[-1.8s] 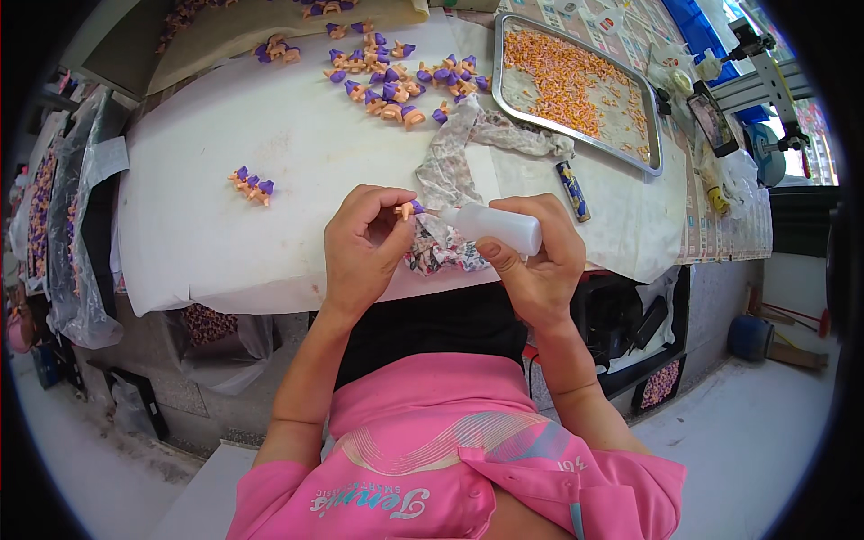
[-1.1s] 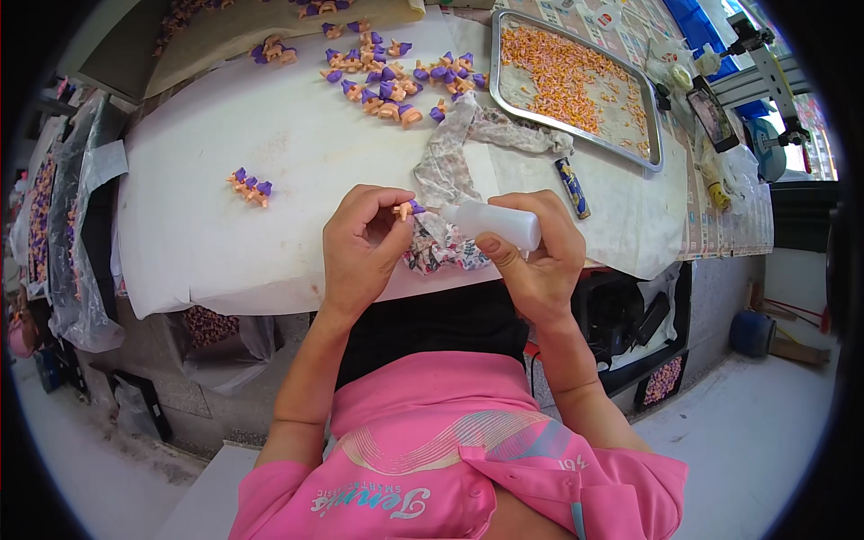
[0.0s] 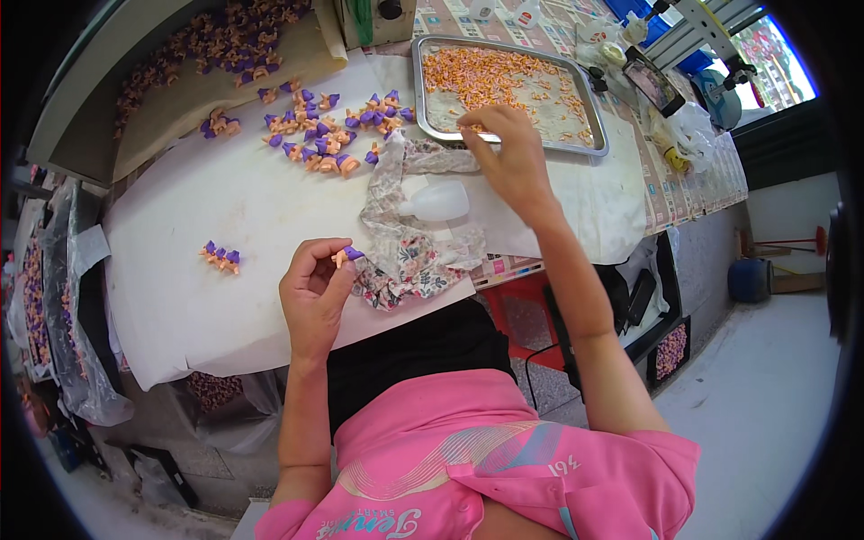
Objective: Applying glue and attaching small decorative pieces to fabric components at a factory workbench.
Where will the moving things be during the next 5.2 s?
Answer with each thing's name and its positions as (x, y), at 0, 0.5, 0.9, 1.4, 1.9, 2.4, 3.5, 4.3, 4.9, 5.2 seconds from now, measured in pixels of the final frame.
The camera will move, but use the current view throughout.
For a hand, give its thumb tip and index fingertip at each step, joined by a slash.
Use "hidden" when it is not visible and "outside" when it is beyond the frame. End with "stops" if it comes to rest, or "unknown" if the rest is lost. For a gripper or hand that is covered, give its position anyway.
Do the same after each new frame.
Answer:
small purple and peach doll body: (347, 255) (349, 258) (347, 257) (347, 258) (351, 263) (357, 266) (347, 273) (259, 258) (253, 251) (249, 248)
tiny orange decorative piece: hidden hidden hidden (353, 256) (333, 282) (343, 281) hidden hidden hidden hidden
left hand: (349, 264)/(347, 245) (346, 270)/(344, 251) (344, 270)/(342, 251) (332, 275)/(328, 257) (338, 283)/(330, 264) (341, 283)/(338, 266) (329, 294)/(320, 280) (250, 270)/(252, 256) (276, 161)/(287, 138) (282, 171)/(288, 147)
right hand: (465, 138)/(463, 123) (455, 118)/(458, 113) (453, 111)/(455, 107) (363, 257)/(359, 245) (345, 282)/(344, 273) (358, 279)/(353, 273) (339, 289)/(341, 276) (403, 266)/(400, 253) (440, 209)/(442, 183) (441, 222)/(446, 189)

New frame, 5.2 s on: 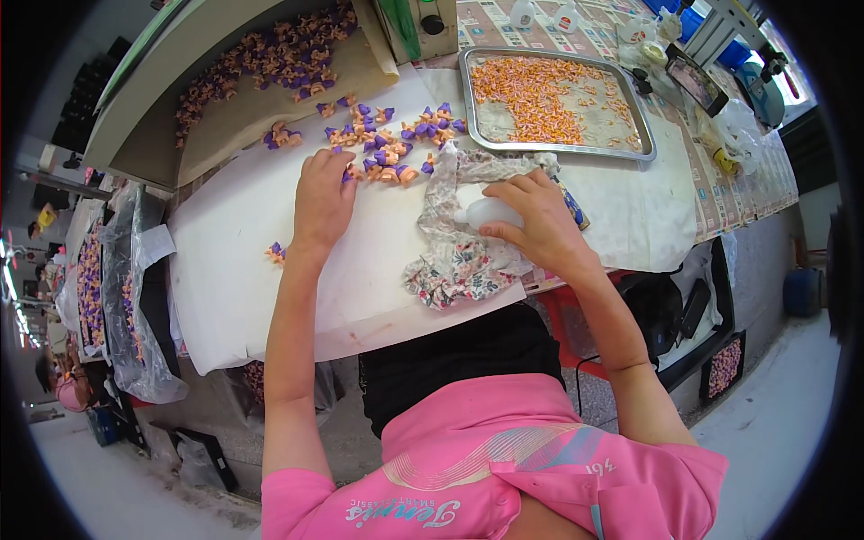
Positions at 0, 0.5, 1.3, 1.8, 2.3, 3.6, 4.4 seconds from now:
translucent white glue bottle: (493, 215) (503, 241) (486, 263) (485, 264) (489, 262) (484, 218) (484, 218)
small purple and peach doll body: (350, 171) (394, 242) (412, 258) (413, 259) (412, 259) (402, 254) (401, 261)
left hand: (348, 176)/(353, 156) (387, 247)/(379, 232) (398, 268)/(391, 255) (398, 269)/(391, 255) (398, 267)/(391, 254) (405, 254)/(397, 241) (391, 266)/(384, 252)
right hand: (491, 224)/(495, 194) (472, 270)/(482, 235) (444, 290)/(456, 251) (442, 290)/(453, 251) (444, 283)/(458, 249) (502, 134)/(501, 131) (463, 175)/(466, 174)

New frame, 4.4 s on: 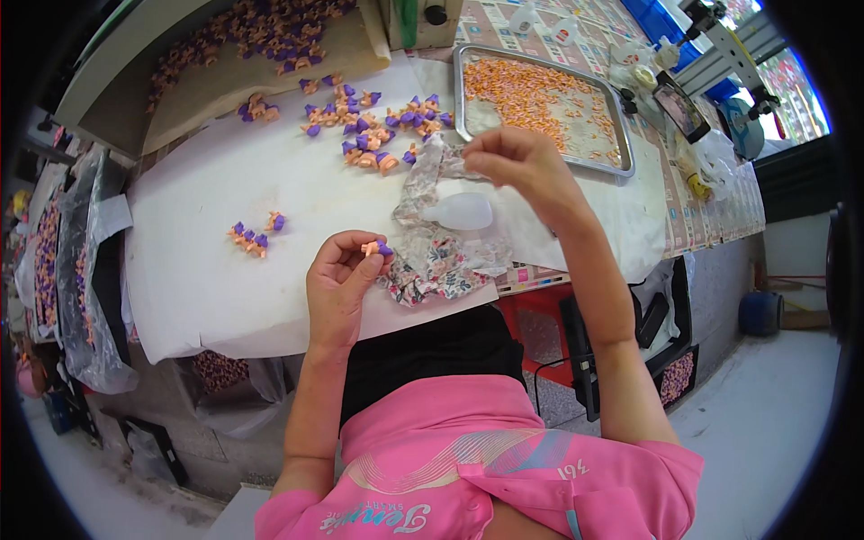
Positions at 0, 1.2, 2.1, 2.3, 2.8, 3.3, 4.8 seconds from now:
small purple and peach doll body: (377, 248) (382, 263) (386, 275) (387, 276) (387, 277) (386, 281) (383, 273)
tiny orange decorative piece: (464, 157) (384, 268) (384, 280) (385, 283) (386, 284) hidden hidden
left hand: (378, 253)/(371, 236) (381, 273)/(376, 252) (381, 284)/(381, 271) (382, 286)/(381, 273) (383, 290)/(380, 275) (381, 290)/(380, 277) (374, 273)/(377, 262)
right hand: (471, 161)/(472, 161) (393, 270)/(395, 263) (392, 285)/(395, 275) (393, 287)/(398, 278) (395, 287)/(398, 278) (394, 289)/(395, 276) (398, 288)/(391, 268)

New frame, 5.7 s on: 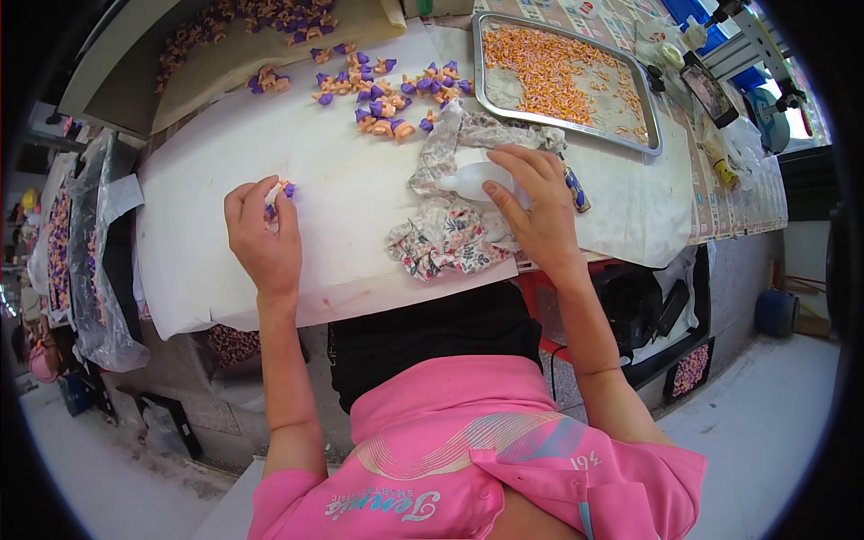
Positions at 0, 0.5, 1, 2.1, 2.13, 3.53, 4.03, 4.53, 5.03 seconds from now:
translucent white glue bottle: (483, 182) (484, 194) (509, 210) (483, 238) (483, 238) (486, 189) (485, 177) stops
small purple and peach doll body: (365, 120) (363, 120) (366, 170) (400, 218) (400, 218) (394, 218) stops
left hand: (281, 196)/(282, 179) (367, 124)/(372, 99) (376, 179)/(370, 169) (388, 226)/(387, 213) (389, 226)/(387, 213) (404, 216)/(399, 201) (404, 219)/(397, 204) (396, 219)/(392, 205) (388, 222)/(384, 207)
right hand: (494, 184)/(500, 154) (488, 214)/(494, 176) (493, 232)/(505, 196) (455, 258)/(477, 220) (454, 259)/(476, 220) (499, 186)/(503, 166) (546, 71)/(547, 61) (540, 71)/(545, 69) (530, 77)/(527, 74)

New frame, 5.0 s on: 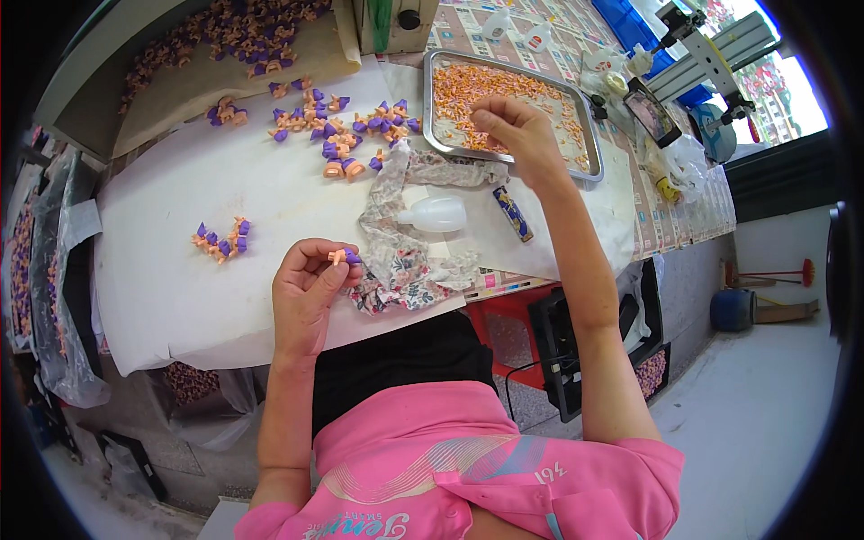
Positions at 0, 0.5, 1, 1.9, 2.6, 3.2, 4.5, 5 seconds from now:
small purple and peach doll body: (344, 256) (344, 259) (346, 259) (358, 264) (363, 270) (366, 278) (348, 277) (295, 270)
tiny orange decorative piece: (473, 113) (370, 247) (342, 268) (330, 279) (344, 289) (344, 295) hidden hidden
left hand: (341, 262)/(337, 247) (320, 274)/(319, 262) (311, 283)/(310, 268) (322, 290)/(322, 275) (331, 291)/(333, 277) (346, 299)/(339, 282) (327, 292)/(325, 279) (282, 282)/(282, 273)
right hand: (477, 115)/(474, 112) (370, 253)/(365, 236) (341, 277)/(336, 262) (338, 284)/(335, 270) (354, 292)/(361, 278) (357, 295)/(371, 290) (357, 292)/(356, 274) (423, 228)/(426, 204)

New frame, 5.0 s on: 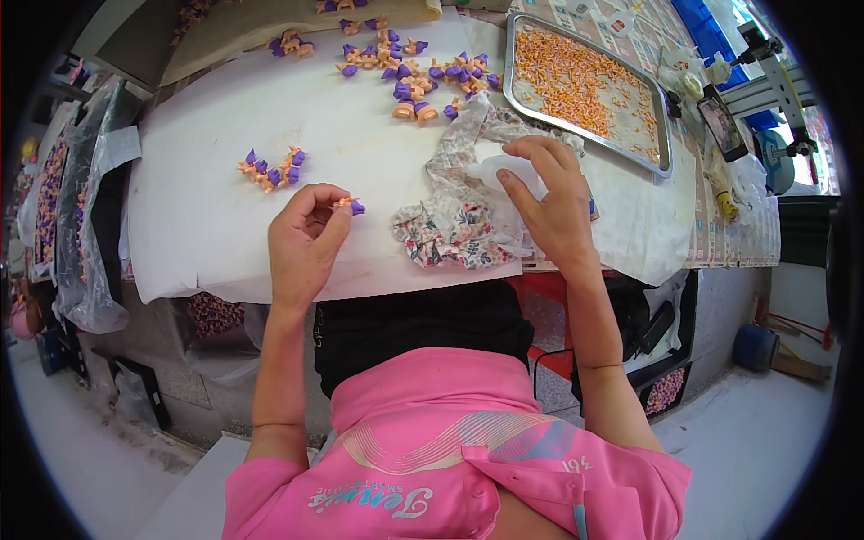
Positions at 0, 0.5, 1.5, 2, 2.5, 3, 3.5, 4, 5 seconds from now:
translucent white glue bottle: (508, 174) (512, 181) (528, 213) (511, 221) (515, 220) (521, 209) (494, 178) stops
small purple and peach doll body: (348, 207) (333, 201) (301, 190) stops
small purple and peach doll body: (404, 109) (404, 109) (419, 199) (423, 203) (421, 205) (419, 206) (423, 205) (422, 204) (424, 214)
left hand: (344, 207)/(345, 198) (371, 137)/(373, 119) (418, 196)/(420, 182) (419, 204)/(420, 188) unknown
right hand: (509, 175)/(515, 151) (507, 194)/(521, 160) (500, 227)/(533, 188) (479, 237)/(510, 196) (487, 233)/(514, 195) (500, 220)/(522, 189) (523, 169)/(529, 150) (549, 86)/(549, 83) (431, 229)/(433, 216)

